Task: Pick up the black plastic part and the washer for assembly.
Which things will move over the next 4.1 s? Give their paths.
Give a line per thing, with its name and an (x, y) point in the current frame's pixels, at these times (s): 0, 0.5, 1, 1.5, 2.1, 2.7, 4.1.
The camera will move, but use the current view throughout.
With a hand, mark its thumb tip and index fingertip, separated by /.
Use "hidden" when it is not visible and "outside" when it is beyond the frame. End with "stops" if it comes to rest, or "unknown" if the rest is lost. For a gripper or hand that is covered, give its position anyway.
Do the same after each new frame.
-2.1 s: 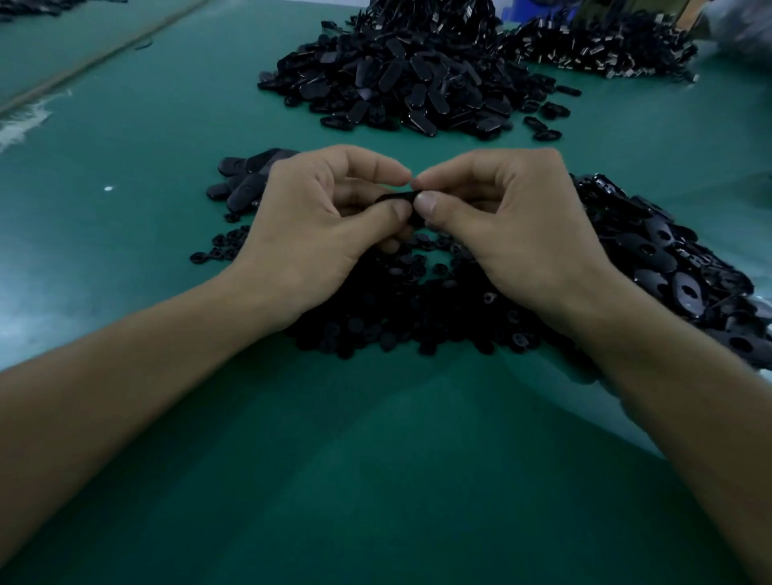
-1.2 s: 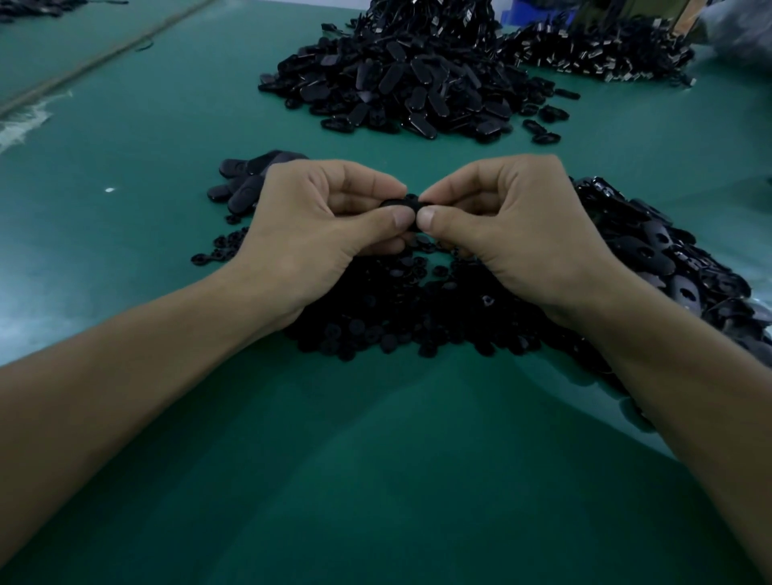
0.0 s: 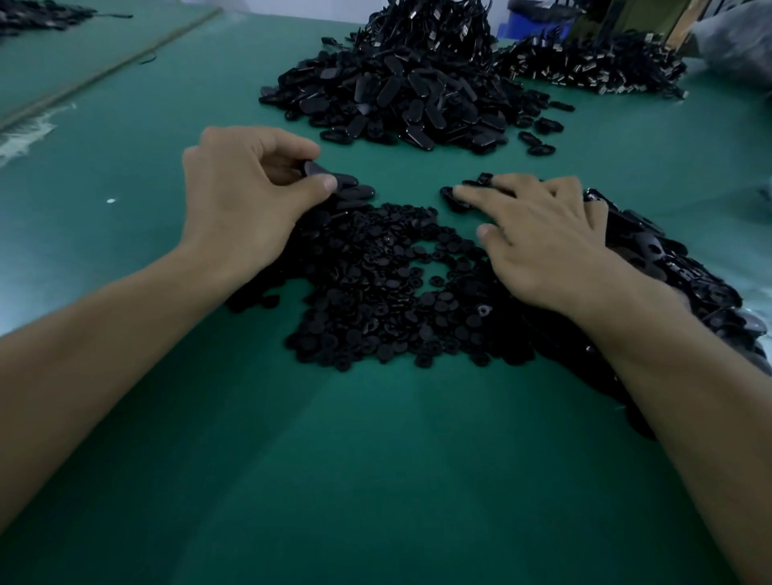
black oval plastic part: (455, 199) (453, 198) (469, 228) (437, 215) (413, 215) (410, 185) (392, 190)
left hand: (336, 174)/(324, 149) (329, 185)/(323, 176) (340, 169)/(338, 182) (413, 201)/(410, 185) (397, 208)/(390, 203) (414, 217)/(409, 199) (380, 195)/(393, 170)
right hand: (480, 219)/(456, 183) (469, 222)/(448, 194) (478, 223)/(469, 217) (454, 201)/(424, 195) (425, 228)/(420, 212) (424, 211)/(425, 197) (421, 268)/(407, 255)

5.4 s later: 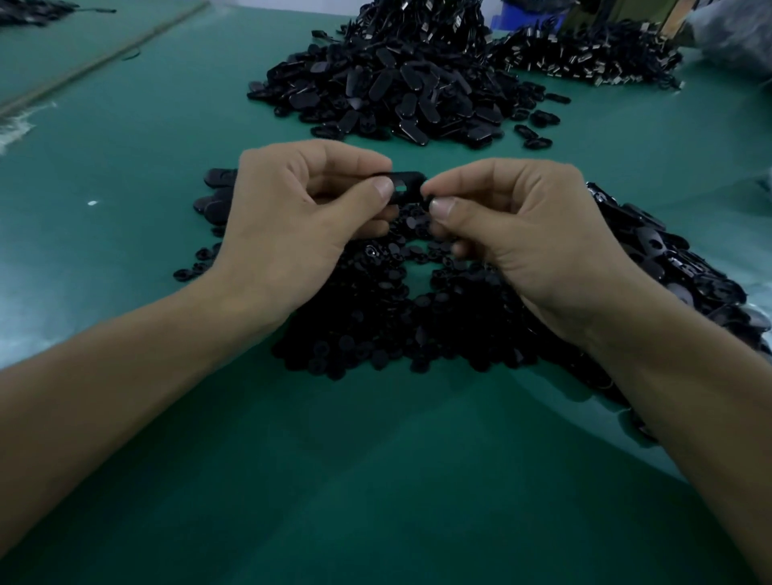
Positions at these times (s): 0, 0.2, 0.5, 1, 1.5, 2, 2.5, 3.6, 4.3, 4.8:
black oval plastic part: (398, 187) (409, 201) (409, 206) (407, 209) (399, 212) (383, 215) (401, 210) (403, 218) (400, 222) (321, 162)
small black washer: (428, 200) (428, 201) (420, 206) (414, 211) hidden hidden hidden hidden hidden hidden
left hand: (387, 186)/(389, 171) (394, 201)/(397, 184) (401, 208)/(406, 188) (404, 210)/(413, 183) (404, 223)/(412, 187) (401, 222)/(405, 194) (401, 223)/(395, 192) (410, 232)/(400, 205) (408, 233)/(396, 207) (318, 158)/(319, 135)
right hand: (430, 211)/(426, 198) (430, 200)/(423, 187) (422, 204)/(418, 193) (418, 208)/(410, 199) (411, 217)/(417, 211) (412, 228)/(388, 210) (415, 220)/(416, 206) (415, 230)/(419, 220) (412, 233)/(416, 227) (478, 213)/(451, 187)

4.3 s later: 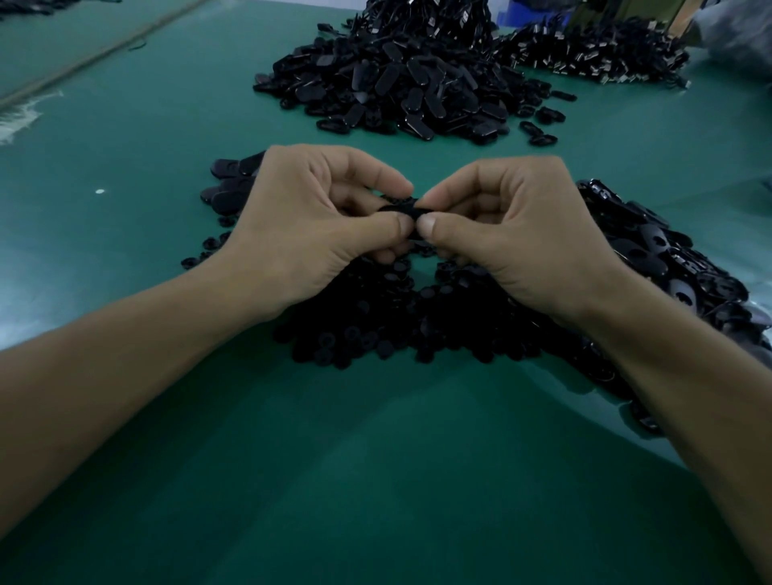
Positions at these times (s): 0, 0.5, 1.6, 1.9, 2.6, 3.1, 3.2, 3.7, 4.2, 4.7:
black oval plastic part: (407, 213) (328, 154) hidden hidden hidden hidden hidden hidden hidden hidden
black oval plastic part: hidden hidden (415, 198) (409, 190) (393, 184) (394, 190) (394, 190) (394, 196) (391, 192) (407, 199)
left hand: (414, 225)/(402, 199) (325, 150)/(326, 127) (404, 152)/(389, 211) (407, 184)/(402, 162) (372, 182)/(378, 166) (378, 190)/(383, 175) (378, 191)/(383, 177) (381, 196)/(382, 181) (376, 192)/(377, 179) (395, 203)/(401, 182)
right hand: (417, 225)/(422, 218) (483, 207)/(456, 181) (431, 200)/(429, 203) (415, 211)/(423, 166) (394, 261)/(401, 257) (385, 261)/(390, 270) (387, 257)/(389, 266) (417, 215)/(415, 215) (418, 220)/(417, 210) (419, 211)/(427, 200)

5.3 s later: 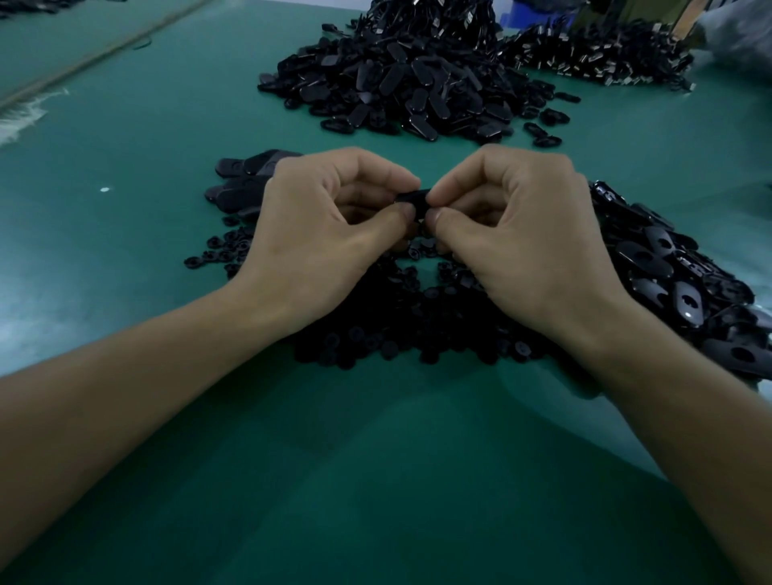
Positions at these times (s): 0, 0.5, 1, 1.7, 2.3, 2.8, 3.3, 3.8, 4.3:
black oval plastic part: (414, 201) (410, 210) (390, 195) (412, 205) (410, 200) (370, 175) (329, 170) hidden hidden
black oval plastic part: hidden hidden hidden hidden hidden hidden hidden (519, 201) (431, 219)
left hand: (413, 211)/(417, 184) (412, 215)/(426, 191) (407, 199)/(411, 174) (417, 214)/(412, 182) (417, 210)/(413, 186) (370, 175)/(373, 151) (332, 165)/(322, 138) (362, 167)/(363, 172) (426, 206)/(434, 191)
right hand: (428, 211)/(427, 205) (426, 218)/(421, 211) (418, 215)/(399, 182) (424, 217)/(428, 199) (425, 206)/(429, 199) (477, 187)/(454, 167) (548, 230)/(513, 217) (524, 199)/(503, 174) (432, 210)/(438, 185)

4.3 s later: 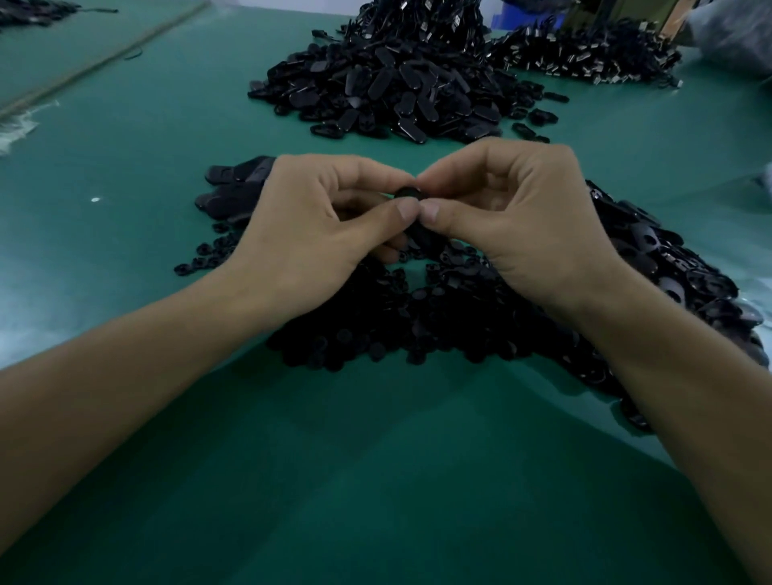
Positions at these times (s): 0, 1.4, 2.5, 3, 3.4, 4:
black oval plastic part: (416, 222) (407, 217) (373, 165) (388, 165) (384, 186) (392, 200)
small black washer: hidden hidden hidden hidden (413, 192) (405, 206)
left hand: (410, 209)/(418, 194) (396, 189)/(403, 192) (380, 176)/(392, 156) (381, 179)/(391, 138) (387, 195)/(380, 165) (391, 203)/(402, 174)
right hand: (416, 213)/(421, 189) (412, 235)/(405, 201) (416, 237)/(408, 229) (402, 241)/(399, 249) (417, 196)/(411, 190) (407, 210)/(404, 201)

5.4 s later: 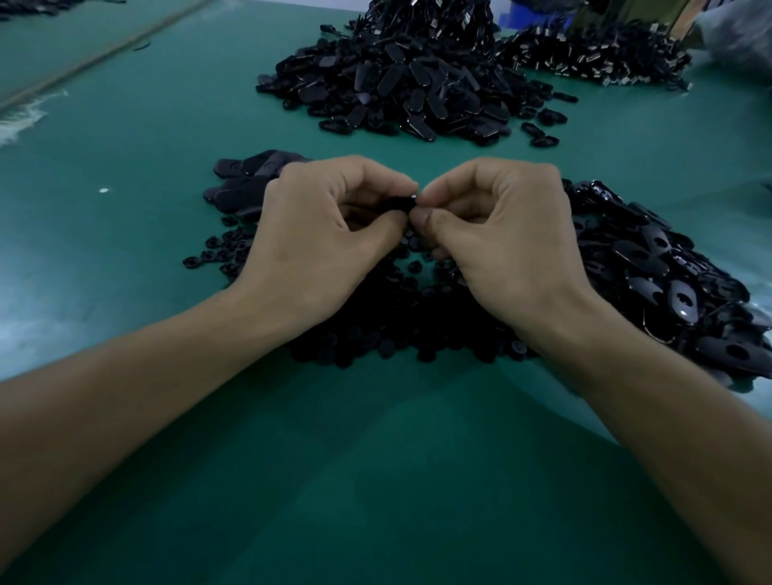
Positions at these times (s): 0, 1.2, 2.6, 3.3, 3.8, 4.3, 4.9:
black oval plastic part: (398, 204) (405, 201) (400, 191) (405, 190) (405, 198) (397, 204) (394, 188)
small black washer: (409, 209) hidden hidden (423, 194) (415, 202) hidden hidden
left hand: (406, 215)/(419, 185) (409, 211)/(412, 193) (399, 194)/(403, 184) (398, 207)/(406, 175) (408, 213)/(412, 181) (400, 221)/(413, 191) (401, 198)/(396, 177)
right hand: (410, 211)/(415, 203) (416, 212)/(419, 199) (412, 199)/(408, 191) (427, 196)/(418, 183) (421, 197)/(416, 190) (416, 210)/(403, 196) (416, 198)/(399, 172)

